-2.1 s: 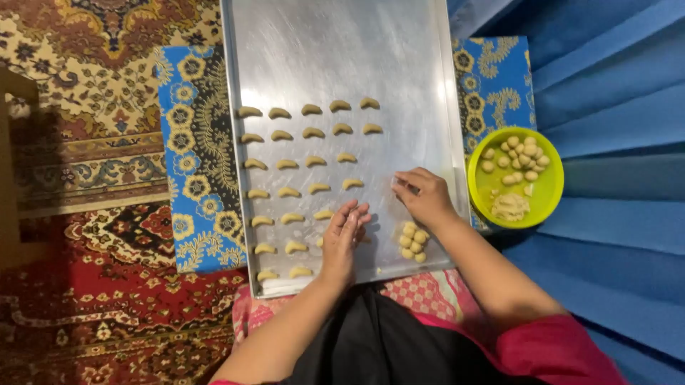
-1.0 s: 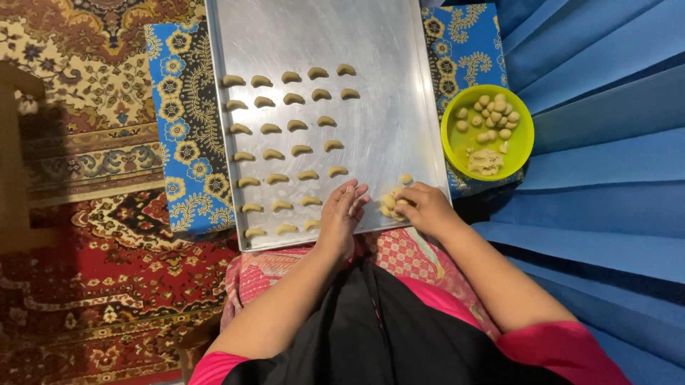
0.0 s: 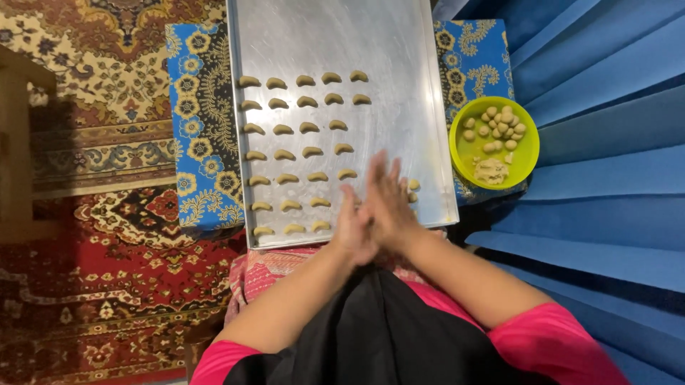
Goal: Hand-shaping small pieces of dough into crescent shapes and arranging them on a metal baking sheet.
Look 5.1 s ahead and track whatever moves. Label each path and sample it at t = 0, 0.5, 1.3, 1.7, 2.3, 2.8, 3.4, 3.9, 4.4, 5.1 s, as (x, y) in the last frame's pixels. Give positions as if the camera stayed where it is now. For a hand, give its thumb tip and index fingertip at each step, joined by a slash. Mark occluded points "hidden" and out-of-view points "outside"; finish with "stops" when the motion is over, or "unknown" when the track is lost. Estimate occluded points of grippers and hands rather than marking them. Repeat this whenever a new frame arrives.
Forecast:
left hand: (338, 182)/(390, 181) (345, 179)/(375, 164) (352, 187)/(373, 169) (362, 197)/(387, 194) (335, 204)/(368, 179) (340, 189)/(389, 190) (329, 179)/(385, 179) (331, 182)/(393, 191) (339, 192)/(393, 200) (331, 184)/(393, 190)
right hand: (362, 226)/(375, 160) (334, 278)/(347, 190) (350, 236)/(365, 172) (361, 215)/(377, 160) (337, 264)/(353, 191) (353, 214)/(382, 154) (336, 277)/(350, 195) (351, 221)/(373, 167) (346, 218)/(380, 153) (358, 223)/(376, 163)

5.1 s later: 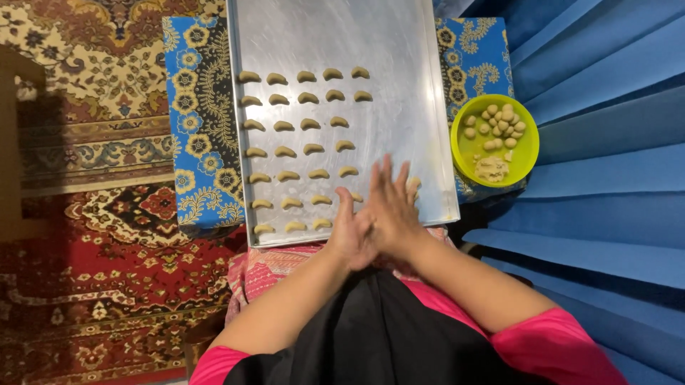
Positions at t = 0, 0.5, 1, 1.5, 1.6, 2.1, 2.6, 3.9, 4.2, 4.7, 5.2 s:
small dough piece: hidden hidden hidden hidden hidden hidden (372, 215) (384, 97) (376, 75) stops
left hand: (332, 185)/(393, 191) (338, 186)/(391, 197) (346, 202)/(364, 174) (334, 191)/(390, 192) (331, 188)/(390, 188) (332, 175)/(389, 170) (322, 187)/(366, 178) (341, 164)/(340, 164) (348, 165)/(349, 162) (355, 170)/(353, 166) (366, 183)/(366, 179)
right hand: (358, 224)/(376, 164) (357, 223)/(379, 154) (338, 266)/(349, 189) (347, 225)/(368, 163) (354, 220)/(384, 158) (341, 243)/(364, 173) (367, 230)/(371, 204) (383, 105)/(387, 93) (378, 80)/(378, 71) (385, 108)/(390, 89) (408, 185)/(411, 179)

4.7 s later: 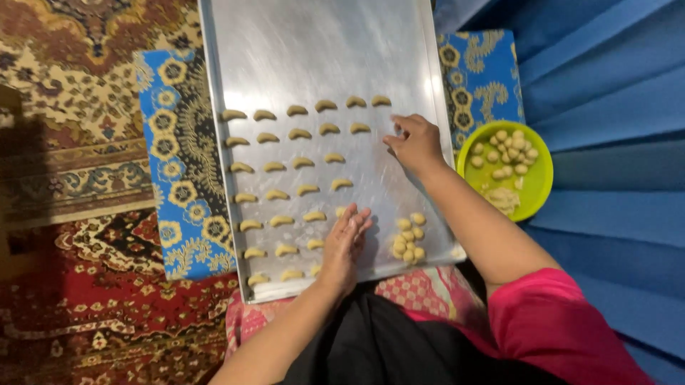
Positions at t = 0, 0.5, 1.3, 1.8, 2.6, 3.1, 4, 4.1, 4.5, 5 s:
small dough piece: hidden (415, 222) hidden hidden hidden hidden hidden hidden hidden (374, 290)
left hand: (352, 221)/(350, 208) (364, 241)/(364, 226) (354, 266)/(408, 257) (341, 266)/(380, 237) (345, 275)/(404, 274) (361, 274)/(380, 241) (331, 289)/(376, 248) (332, 280)/(388, 236) (338, 271)/(378, 243) (319, 258)/(365, 235)
right hand: (385, 140)/(391, 120) (411, 226)/(413, 219) (349, 295)/(389, 233) (362, 313)/(371, 257) (371, 272)/(402, 220) (339, 334)/(361, 270) (368, 281)/(405, 224) (345, 325)/(384, 246) (360, 292)/(391, 229) (369, 317)/(372, 293)

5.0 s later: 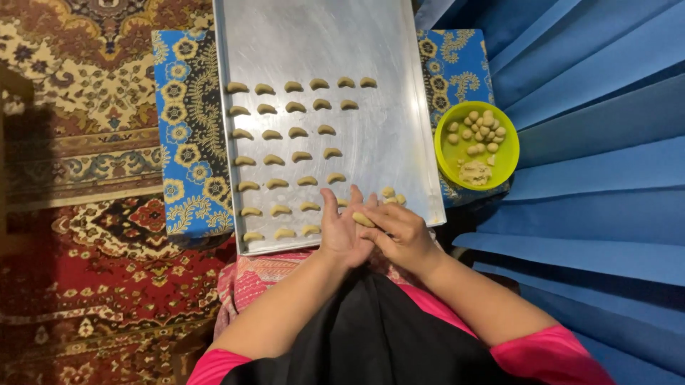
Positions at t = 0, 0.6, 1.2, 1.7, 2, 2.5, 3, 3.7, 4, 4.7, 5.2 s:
small dough piece: (363, 219) (373, 194) (394, 85) (393, 81) (393, 81) (397, 79) (403, 79) (404, 73) stops
left hand: (314, 193)/(355, 181) (354, 173)/(347, 167) (345, 162)/(350, 161) (354, 168)/(361, 164) (356, 169)/(360, 164) stops
right hand: (359, 235)/(361, 212) (367, 204)/(365, 201) (395, 88)/(397, 79) (394, 86)/(395, 73) (416, 81)/(413, 66) (400, 81)/(399, 75) (409, 88)/(406, 78) (383, 87)/(379, 77) (408, 78)/(405, 58) (361, 91)/(357, 69) (361, 90)/(356, 79)

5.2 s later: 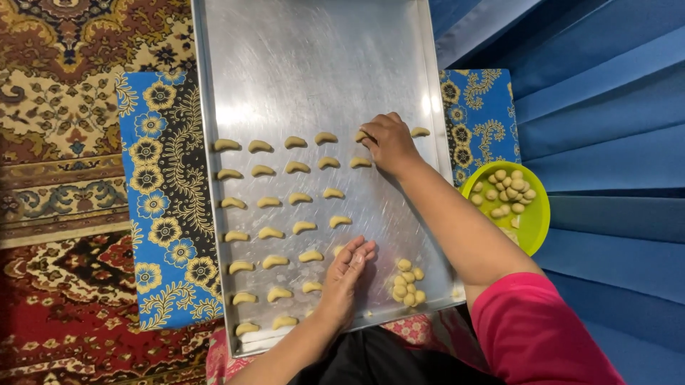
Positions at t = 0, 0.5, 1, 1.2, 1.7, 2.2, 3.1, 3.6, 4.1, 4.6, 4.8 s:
small dough piece: hidden hidden hidden hidden hidden hidden (389, 263) hidden hidden hidden (353, 340)
left hand: (361, 258)/(364, 238) (360, 257)/(363, 238) (359, 257)/(362, 238) (359, 257)/(362, 237) (361, 259)/(363, 238) (361, 258)/(364, 240) (350, 282)/(345, 260) (324, 284)/(355, 258) (330, 299)/(379, 284) outside/(344, 314) (331, 291)/(375, 300)
right hand: (365, 141)/(361, 129) (325, 148)/(322, 127) (327, 148)/(323, 126) (368, 129)/(362, 113) (416, 141)/(414, 124) (403, 162)/(402, 145) (382, 274)/(385, 256) outside/(330, 310) (344, 322)/(378, 268) (336, 336)/(361, 278) (338, 367)/(352, 276)

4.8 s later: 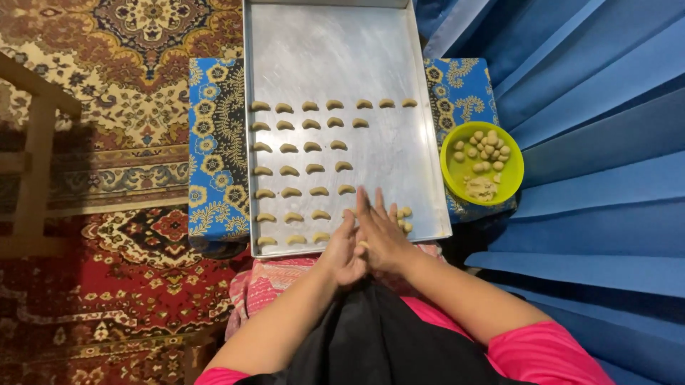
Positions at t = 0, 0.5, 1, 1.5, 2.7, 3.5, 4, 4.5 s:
small dough piece: (362, 246) (286, 226) (296, 225) (297, 224) (278, 212) (299, 217) hidden hidden
left hand: (344, 210)/(380, 220) (265, 195)/(297, 192) (278, 192)/(309, 189) (278, 191)/(310, 187) (254, 180)/(288, 173) (259, 185)/(308, 179) (321, 204)/(363, 199) (317, 191)/(360, 179)
right hand: (348, 254)/(360, 191) (371, 186)/(366, 167) (360, 183)/(349, 159) (368, 202)/(355, 184) (353, 213)/(353, 197) (313, 191)/(318, 153) (330, 223)/(340, 168) (334, 276)/(351, 198)

